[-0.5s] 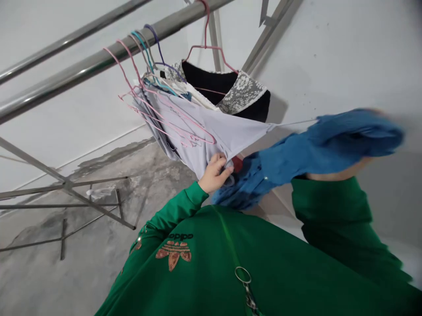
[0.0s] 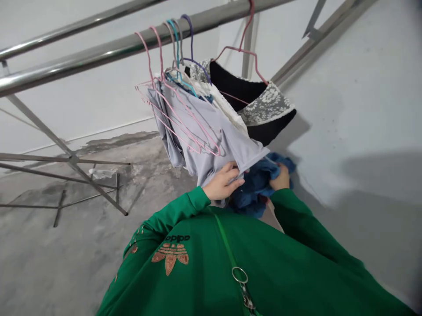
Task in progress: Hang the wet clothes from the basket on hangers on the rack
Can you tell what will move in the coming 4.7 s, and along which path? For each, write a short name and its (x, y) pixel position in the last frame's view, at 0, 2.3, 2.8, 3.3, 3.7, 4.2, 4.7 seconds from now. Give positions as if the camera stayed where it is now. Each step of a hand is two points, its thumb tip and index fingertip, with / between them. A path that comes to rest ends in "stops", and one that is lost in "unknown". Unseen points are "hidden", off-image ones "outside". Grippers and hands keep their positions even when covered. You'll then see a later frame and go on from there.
lavender-grey garment: (211, 140) hidden (254, 166) (238, 197) stops
cream garment: hidden (190, 148) (193, 147) (200, 152) (201, 156) (184, 131) (182, 135)
teal wire hanger: (181, 77) (181, 77) (181, 77) (181, 77) (181, 77) (181, 77) (178, 102)
left hand: (245, 181)/(240, 182) (199, 174)/(200, 171) (192, 156)/(181, 139) (203, 143)/(181, 120) (204, 136)/(190, 131) (191, 161)/(191, 163) (190, 161)/(192, 161)

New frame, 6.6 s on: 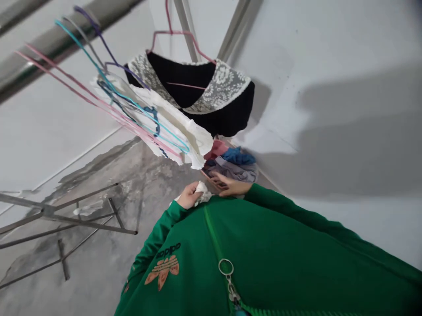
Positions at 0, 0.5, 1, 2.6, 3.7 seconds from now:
cream garment: (203, 191) (254, 137) (224, 173) hidden hidden
pale pink wire hanger: (99, 147) (99, 147) (99, 147) (105, 237) (78, 143)
left hand: (207, 191)/(209, 188) (202, 200)/(203, 191) (201, 250)/(195, 244) (141, 234)/(146, 228) (94, 214)/(102, 209)
right hand: (217, 192)/(211, 179) (253, 139)/(242, 147) (226, 198)/(227, 200) (135, 216)/(143, 217) (110, 177)/(110, 166)

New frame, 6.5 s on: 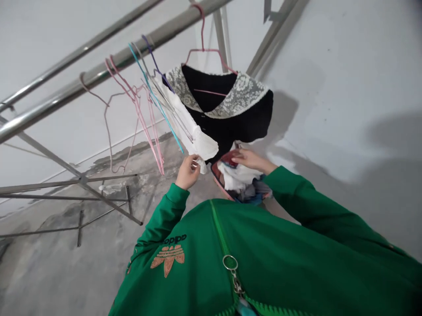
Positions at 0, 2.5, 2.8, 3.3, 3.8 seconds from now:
white textured garment: (196, 139) (234, 161) hidden hidden hidden
black top with lace collar: (221, 107) (221, 107) (214, 105) (208, 111) (206, 107)
dark pink wire hanger: (206, 63) (206, 63) (203, 62) (204, 81) (201, 84)
left hand: (198, 165)/(199, 156) (217, 177)/(219, 176) (235, 112)/(223, 103) (221, 127)/(222, 129) (206, 139)/(208, 143)

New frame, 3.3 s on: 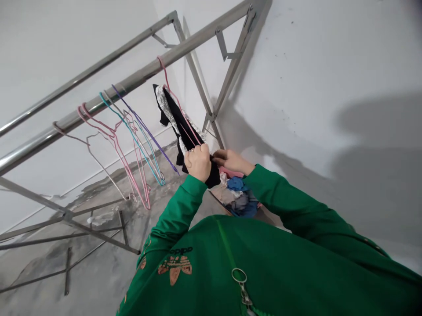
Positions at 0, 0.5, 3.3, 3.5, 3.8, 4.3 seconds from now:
black top with lace collar: (188, 140) (186, 138) hidden (227, 193) stops
pink wire hanger: (125, 161) (125, 161) (125, 161) (125, 161) (125, 161) (145, 163)
pink wire hanger: (134, 156) (134, 156) (134, 156) (134, 156) (134, 156) (152, 160)
purple wire hanger: (150, 134) (150, 134) (150, 134) (150, 134) (150, 134) (152, 144)
dark pink wire hanger: (181, 114) (179, 117) (191, 110) (191, 110) (185, 117) (180, 121)
left hand: (203, 152)/(205, 153) (191, 164)/(194, 168) (190, 214)/(190, 207) (148, 213)/(150, 212) (73, 164)/(64, 152) (127, 113)/(98, 100)
right hand: (212, 159)/(213, 160) (202, 142)/(202, 140) unknown

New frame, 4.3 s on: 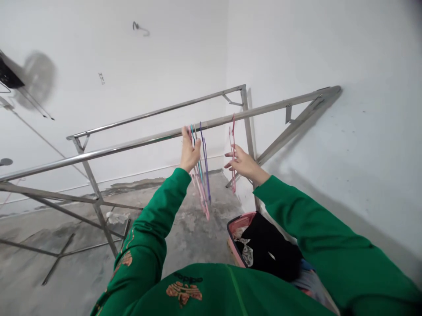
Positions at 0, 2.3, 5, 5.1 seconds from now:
black top with lace collar: (267, 248) (263, 244) hidden (161, 207)
teal wire hanger: (199, 162) (262, 158) stops
purple wire hanger: (206, 167) (270, 155) stops
left hand: (200, 138)/(183, 125) (213, 290)/(219, 290) unknown
right hand: (228, 163)/(229, 145) (260, 266)/(262, 261) unknown

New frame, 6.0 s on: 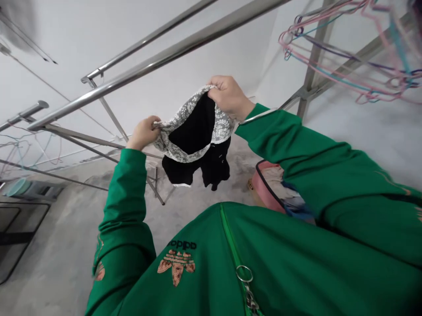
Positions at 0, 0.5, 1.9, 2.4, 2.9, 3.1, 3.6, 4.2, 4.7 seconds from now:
black top with lace collar: (196, 140) (224, 146) (232, 165) (232, 170) (234, 170) (234, 168) (242, 160) (226, 156) (231, 163)
pink wire hanger: hidden hidden (354, 47) (387, 35) (418, 37) (416, 76) (343, 185) (312, 176) (248, 141)
left hand: (162, 131)/(162, 123) (190, 140)/(193, 136) (213, 149)/(213, 149) (215, 150)/(216, 150) (223, 151)/(224, 149) (222, 149)/(223, 148) (225, 130)/(223, 133) (212, 130)/(212, 128) (228, 146)/(229, 146)
right hand: (208, 91)/(204, 95) (223, 99)/(219, 98) (378, 43)/(384, 47) outside outside outside (353, 213)/(354, 220) (327, 178)/(308, 180) (236, 152)/(242, 159)

